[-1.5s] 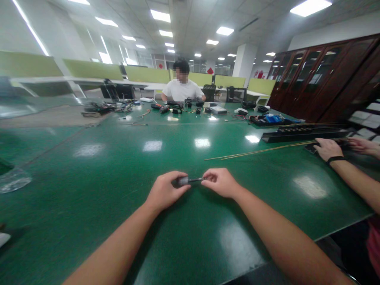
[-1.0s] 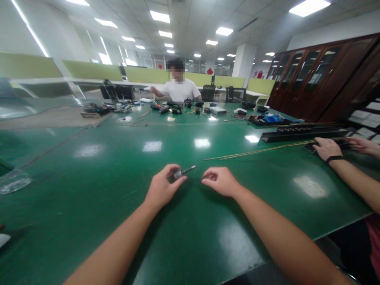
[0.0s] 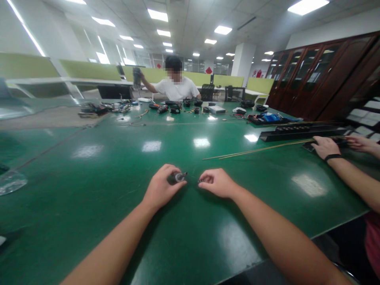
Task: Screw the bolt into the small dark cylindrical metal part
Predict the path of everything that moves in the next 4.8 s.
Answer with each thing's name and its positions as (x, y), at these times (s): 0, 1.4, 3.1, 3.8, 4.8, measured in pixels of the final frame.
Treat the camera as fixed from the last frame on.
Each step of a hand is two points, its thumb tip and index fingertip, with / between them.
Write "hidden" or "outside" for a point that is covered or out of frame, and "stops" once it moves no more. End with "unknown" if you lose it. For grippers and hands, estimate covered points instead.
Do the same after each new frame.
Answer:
dark cylindrical metal part with shaft: (178, 177) (178, 175) hidden hidden outside
left hand: (185, 181)/(181, 176) (184, 179)/(179, 173) (181, 204)/(186, 195) (202, 192)/(205, 189) unknown
right hand: (200, 186)/(200, 183) (200, 186)/(199, 183) (200, 185)/(200, 182) (201, 198)/(202, 192) (199, 195)/(196, 189)

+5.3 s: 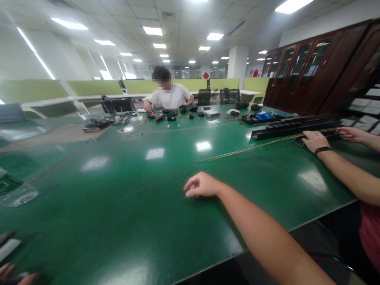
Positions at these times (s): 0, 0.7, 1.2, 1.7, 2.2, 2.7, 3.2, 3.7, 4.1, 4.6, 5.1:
dark cylindrical metal part with shaft: (108, 214) (159, 173) (176, 187) (177, 189) (178, 190) (179, 188) (178, 186) (177, 184) (177, 186) (180, 188) (180, 188)
small dark bolt: hidden hidden hidden hidden hidden hidden (186, 189) (186, 185) (190, 181) (194, 183) (193, 184)
right hand: (186, 198)/(184, 193) (187, 196)/(185, 191) (184, 200)/(187, 192) (185, 202)/(186, 194) (184, 202)/(186, 194) (184, 198)/(186, 193) (185, 194)/(186, 192) (186, 193)/(185, 189) (185, 192)/(184, 185) (186, 189)/(187, 188) (188, 190)/(185, 188)

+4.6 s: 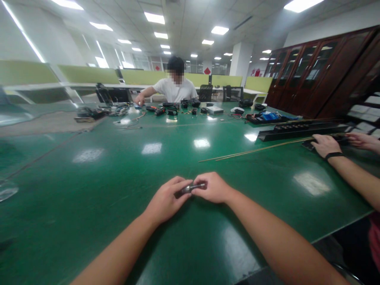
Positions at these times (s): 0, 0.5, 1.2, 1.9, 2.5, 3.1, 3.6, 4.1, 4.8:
dark cylindrical metal part with shaft: (186, 189) (186, 189) (185, 189) (184, 188) (182, 187) (180, 185) (178, 185) (178, 183) (157, 168)
small dark bolt: (201, 184) (200, 185) (200, 185) (200, 184) (200, 184) (199, 183) (198, 181) (199, 181) (193, 188)
left hand: (190, 192)/(194, 183) (190, 194)/(190, 186) (189, 193)/(189, 186) (187, 192)/(188, 185) (185, 191)/(186, 183) (184, 190)/(184, 182) (183, 189)/(182, 180) (183, 187)/(182, 178) (166, 170)/(161, 166)
right hand: (193, 192)/(193, 189) (195, 192)/(191, 189) (195, 191)/(192, 189) (195, 190)/(193, 188) (195, 190)/(195, 187) (197, 187)/(196, 185) (197, 186)/(196, 183) (198, 184)/(197, 182) (193, 193)/(193, 190)

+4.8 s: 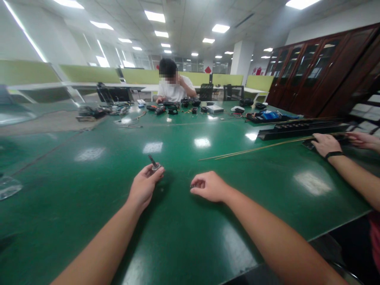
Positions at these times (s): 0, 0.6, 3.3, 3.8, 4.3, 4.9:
dark cylindrical metal part with shaft: (156, 166) (150, 171) (27, 277) (90, 214) (124, 181) (179, 189)
small dark bolt: (192, 186) (198, 178) hidden hidden hidden hidden
right hand: (192, 191)/(191, 188) (197, 182)/(197, 179) (188, 202)/(191, 195) (189, 202)/(191, 195) (190, 197)/(192, 192) (193, 190)/(196, 187)

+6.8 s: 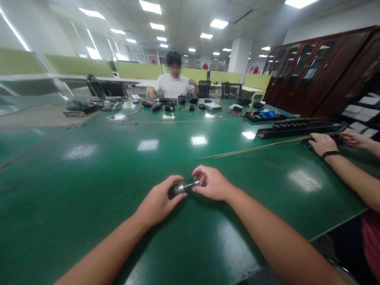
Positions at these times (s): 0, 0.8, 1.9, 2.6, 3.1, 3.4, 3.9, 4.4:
right hand: (194, 191)/(192, 178) (190, 193)/(187, 186) (190, 188)/(188, 185) (190, 189)/(190, 185) (191, 188)/(190, 185) (192, 187)/(191, 185) (193, 186)/(192, 184) (194, 185)/(193, 182)

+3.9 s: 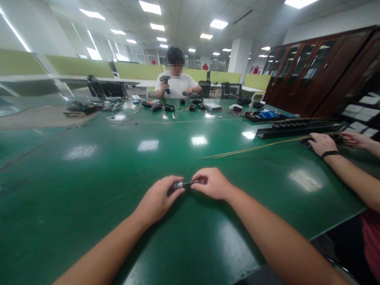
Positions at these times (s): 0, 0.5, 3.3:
dark cylindrical metal part with shaft: (178, 185) (177, 185) outside
small dark bolt: (196, 181) (195, 180) (191, 188)
left hand: (183, 190)/(183, 182) (182, 189)/(182, 181) (139, 212)/(134, 198)

